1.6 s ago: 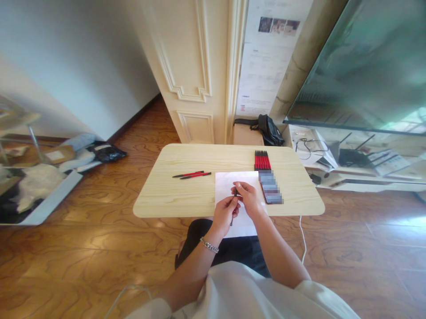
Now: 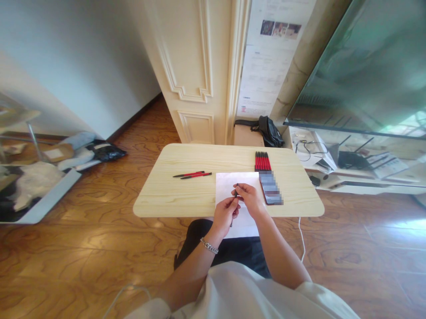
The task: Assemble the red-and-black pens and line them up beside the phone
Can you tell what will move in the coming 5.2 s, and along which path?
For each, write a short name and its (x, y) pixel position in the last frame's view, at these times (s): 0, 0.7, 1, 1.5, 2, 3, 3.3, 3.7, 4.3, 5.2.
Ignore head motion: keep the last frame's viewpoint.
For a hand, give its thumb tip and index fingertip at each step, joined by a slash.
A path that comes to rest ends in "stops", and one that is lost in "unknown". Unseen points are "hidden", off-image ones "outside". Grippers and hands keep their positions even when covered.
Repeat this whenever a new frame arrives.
red pen barrel with black clicker: (234, 213) (233, 214) (231, 216) (223, 217) (223, 218) (226, 219) (229, 218) (228, 221) (229, 216) (232, 217)
black pen grip tip: (236, 193) (236, 189) (237, 180) (230, 189) (224, 189) stops
thin pen ink refill: hidden (235, 196) (235, 195) (224, 196) (224, 196) (228, 198) (232, 197) (235, 193) (233, 189) (233, 189)
left hand: (239, 200)/(241, 203) (237, 201)/(239, 200) (236, 203)/(238, 203) (226, 203)/(228, 202) (226, 203)/(229, 201) (230, 204)/(232, 205) (234, 204)/(236, 205) (231, 205)/(234, 203) (233, 201)/(231, 196) (234, 203)/(235, 200)
right hand: (237, 187)/(234, 187) (239, 184)/(236, 182) (242, 174)/(240, 174) (229, 186)/(231, 184) (230, 184)/(230, 189) (234, 186)/(236, 191) (233, 197)/(232, 200) (234, 186)/(238, 193) (234, 195)/(231, 200) (243, 186)/(240, 187)

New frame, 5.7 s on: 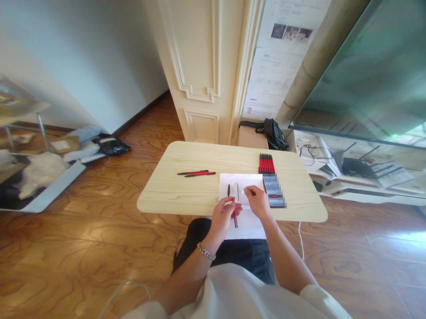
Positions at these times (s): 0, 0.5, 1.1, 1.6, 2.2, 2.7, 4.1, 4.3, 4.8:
red pen barrel with black clicker: (235, 214) (246, 199) (247, 191) (247, 189) (246, 188) (242, 190) (229, 205) stops
left hand: (235, 201)/(235, 199) (239, 203)/(237, 196) (230, 204)/(232, 201) (230, 203)/(231, 203) (224, 204)/(223, 199) (230, 200)/(230, 194) (236, 203)/(238, 199) (237, 205)/(239, 202) (234, 203)/(236, 198)
right hand: (246, 190)/(244, 192) (246, 195)/(246, 194) (249, 188)/(250, 191) (255, 194)/(252, 195) (249, 186)/(249, 186) (241, 189)/(241, 192) (240, 197)/(233, 199) (239, 199)/(232, 200) (239, 185)/(239, 186)

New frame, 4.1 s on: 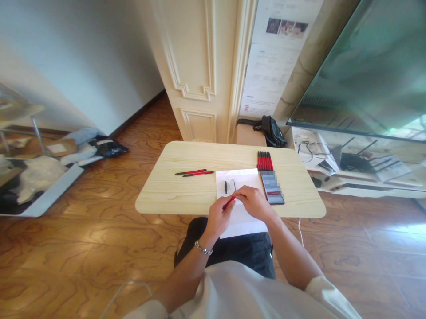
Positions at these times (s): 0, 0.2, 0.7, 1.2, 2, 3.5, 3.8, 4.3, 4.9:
thin pen ink refill: (235, 186) (235, 186) (235, 186) (235, 182) (235, 186) (227, 189) (230, 188) stops
right hand: (238, 195)/(232, 197) (237, 198)/(231, 199) (238, 183)/(238, 185) (238, 180)/(238, 181) (240, 179)/(238, 178) (234, 185)/(233, 185) (239, 177)/(236, 176) (239, 178)/(236, 177) (233, 184)/(232, 184)

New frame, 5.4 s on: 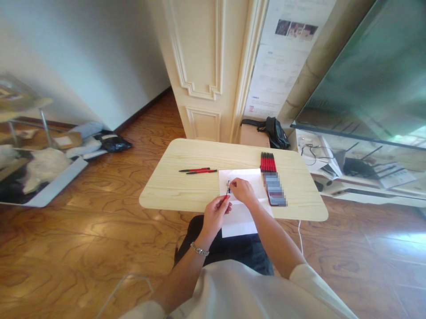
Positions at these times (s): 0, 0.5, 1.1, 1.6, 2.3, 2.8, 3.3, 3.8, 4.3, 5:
red pen barrel with black clicker: (222, 203) (223, 203) (227, 204) (227, 205) (231, 214) (230, 205) (230, 211) (229, 213) stops
black pen grip tip: (229, 185) (238, 175) (239, 177) (233, 189) (236, 191) (236, 191) (236, 190) (236, 191) (238, 192) (238, 195)
left hand: (229, 201)/(230, 198) (230, 201)/(232, 197) (234, 202)/(235, 198) (233, 201)/(236, 199) (235, 202)/(241, 205) (236, 203)/(239, 202) (236, 202)/(240, 204) (235, 201)/(240, 205) (239, 204)/(237, 206) (239, 203)/(239, 204)
right hand: (230, 184)/(231, 186) (241, 172)/(238, 174) (242, 173)/(240, 174) (235, 185)/(233, 187) (239, 188)/(236, 192) (240, 187)/(237, 190) (240, 187)/(237, 190) (239, 189)/(237, 190) (233, 192)/(239, 195) (240, 188)/(235, 189)

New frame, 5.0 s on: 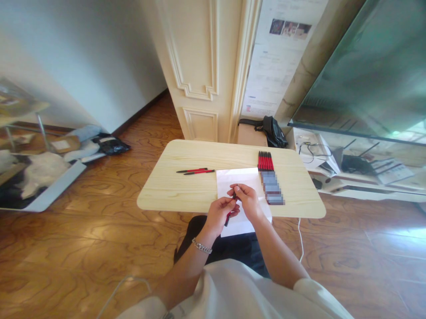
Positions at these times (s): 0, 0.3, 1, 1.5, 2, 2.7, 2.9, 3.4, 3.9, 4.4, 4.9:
red pen barrel with black clicker: (229, 214) (230, 214) (231, 216) (229, 206) (242, 195) (265, 181) (263, 183) (264, 183) (255, 173) (245, 171) (239, 173)
black pen grip tip: (234, 194) (234, 193) (235, 196) (235, 198) (220, 189) (248, 194) (247, 195) (248, 194) (241, 171) (231, 171) (227, 175)
left hand: (236, 202)/(237, 204) (236, 202)/(237, 204) (237, 204)/(237, 205) (237, 204)/(237, 206) (231, 192)/(233, 192) (221, 194)/(220, 192) (219, 195)/(220, 193) (221, 195)/(221, 193) (224, 192)/(224, 184) stops
right hand: (236, 188)/(232, 188) (237, 188)/(231, 188) (237, 189)/(233, 189) (235, 189)/(233, 194) (239, 200)/(240, 193) (277, 173)/(266, 180) (271, 174)/(266, 183) (271, 174)/(266, 180) (265, 166)/(253, 171) (237, 165)/(233, 171) (226, 173)/(226, 174)

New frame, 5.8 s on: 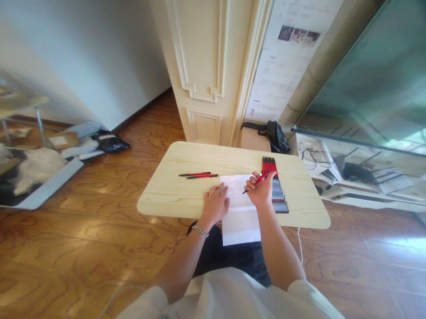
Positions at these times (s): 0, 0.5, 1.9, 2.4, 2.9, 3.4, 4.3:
red pen barrel with black clicker: (262, 178) (267, 184) (286, 173) (282, 169) (277, 168) (279, 170) (280, 171)
black pen grip tip: (247, 190) (252, 195) (285, 160) (279, 161) stops
left hand: (228, 199)/(230, 188) (223, 198)/(225, 193) (233, 193)/(233, 189) (225, 194)/(225, 192) (224, 195)/(224, 192) (211, 186)/(212, 183) (194, 184)/(196, 186)
right hand: (270, 171)/(256, 175) (274, 175)/(262, 178) (281, 174)/(280, 176) (280, 172)/(279, 171) (278, 171)/(277, 172) (279, 170)/(279, 171) (256, 191)/(253, 189)

